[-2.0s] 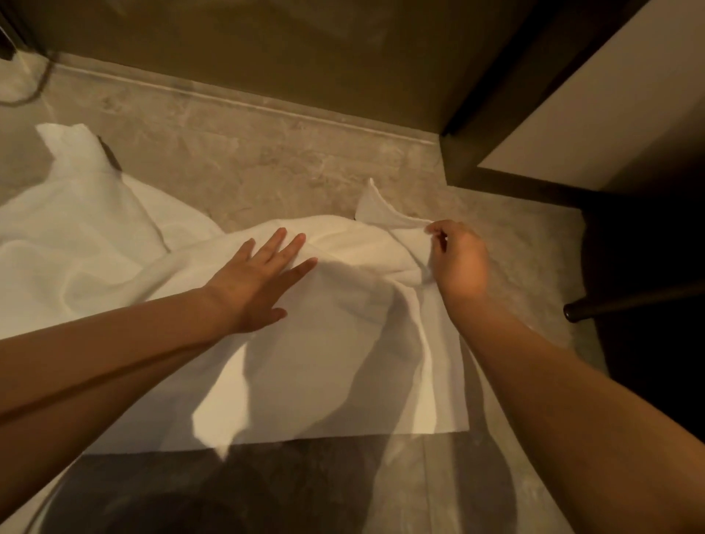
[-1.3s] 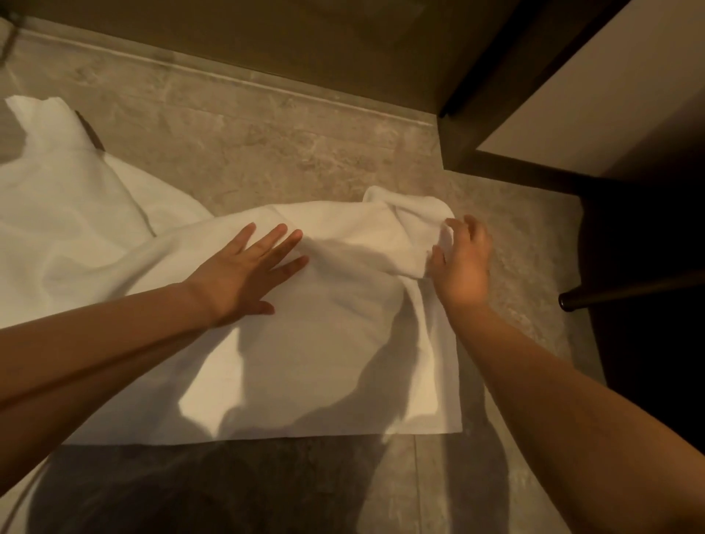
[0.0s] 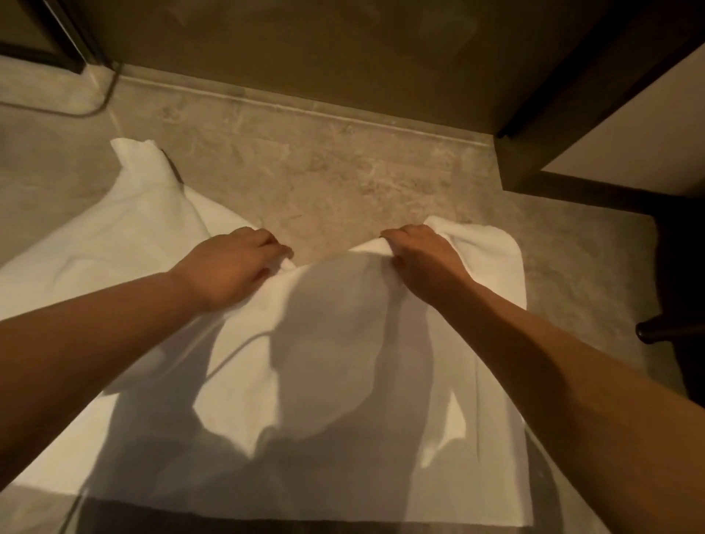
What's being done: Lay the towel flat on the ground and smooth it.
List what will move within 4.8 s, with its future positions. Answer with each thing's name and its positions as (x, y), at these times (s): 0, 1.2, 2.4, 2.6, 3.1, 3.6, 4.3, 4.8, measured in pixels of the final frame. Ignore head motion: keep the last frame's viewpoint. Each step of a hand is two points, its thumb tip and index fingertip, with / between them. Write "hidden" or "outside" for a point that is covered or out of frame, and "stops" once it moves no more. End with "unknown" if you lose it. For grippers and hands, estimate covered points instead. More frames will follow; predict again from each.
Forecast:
white towel: (281, 352) (280, 323) (270, 326) (269, 323) (276, 316) (284, 307) (304, 314) (294, 333)
left hand: (272, 265)/(294, 249) (291, 281)/(296, 247) (328, 332)/(332, 271) (354, 312)/(356, 262) (359, 325)/(360, 263) (362, 317)/(359, 264) (289, 303)/(280, 260) (129, 336)/(115, 275)
right hand: (398, 253)/(385, 232) (406, 290)/(434, 251) (458, 256)/(461, 232) (457, 258)/(458, 238) (461, 246)/(474, 227) (445, 288)/(466, 257) (333, 313)/(344, 260) (223, 337)/(229, 273)

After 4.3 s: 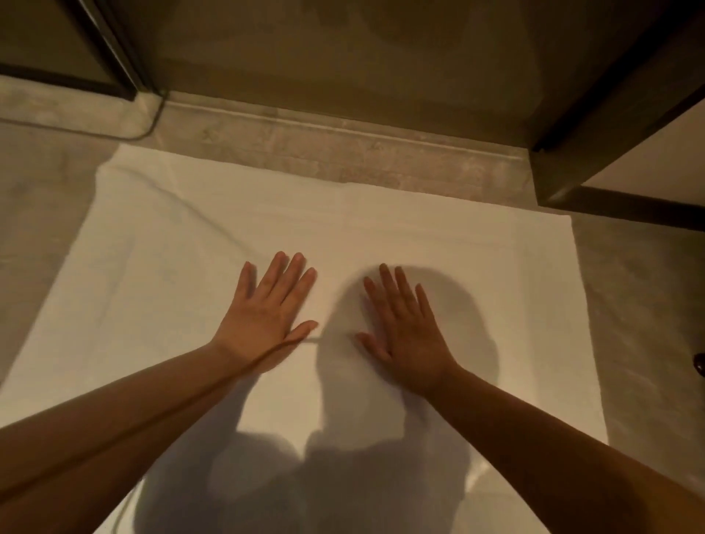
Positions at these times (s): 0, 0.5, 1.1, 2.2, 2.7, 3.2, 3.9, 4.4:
white towel: (328, 330) (318, 349) (291, 321) (276, 321) (312, 329) (318, 329) (286, 313) (321, 339)
left hand: (314, 319)/(307, 275) (165, 345)/(155, 287) (159, 290)/(146, 239) (164, 292)/(157, 241) (183, 372)/(191, 312) (264, 429)/(267, 341) (398, 498)/(429, 444) (301, 386)/(302, 323)
right hand: (357, 331)/(369, 277) (250, 350)/(257, 288) (192, 253)/(209, 212) (201, 273)/(222, 221) (247, 370)/(264, 316) (290, 389)/(307, 335) (529, 471)/(561, 437) (389, 386)/(423, 342)

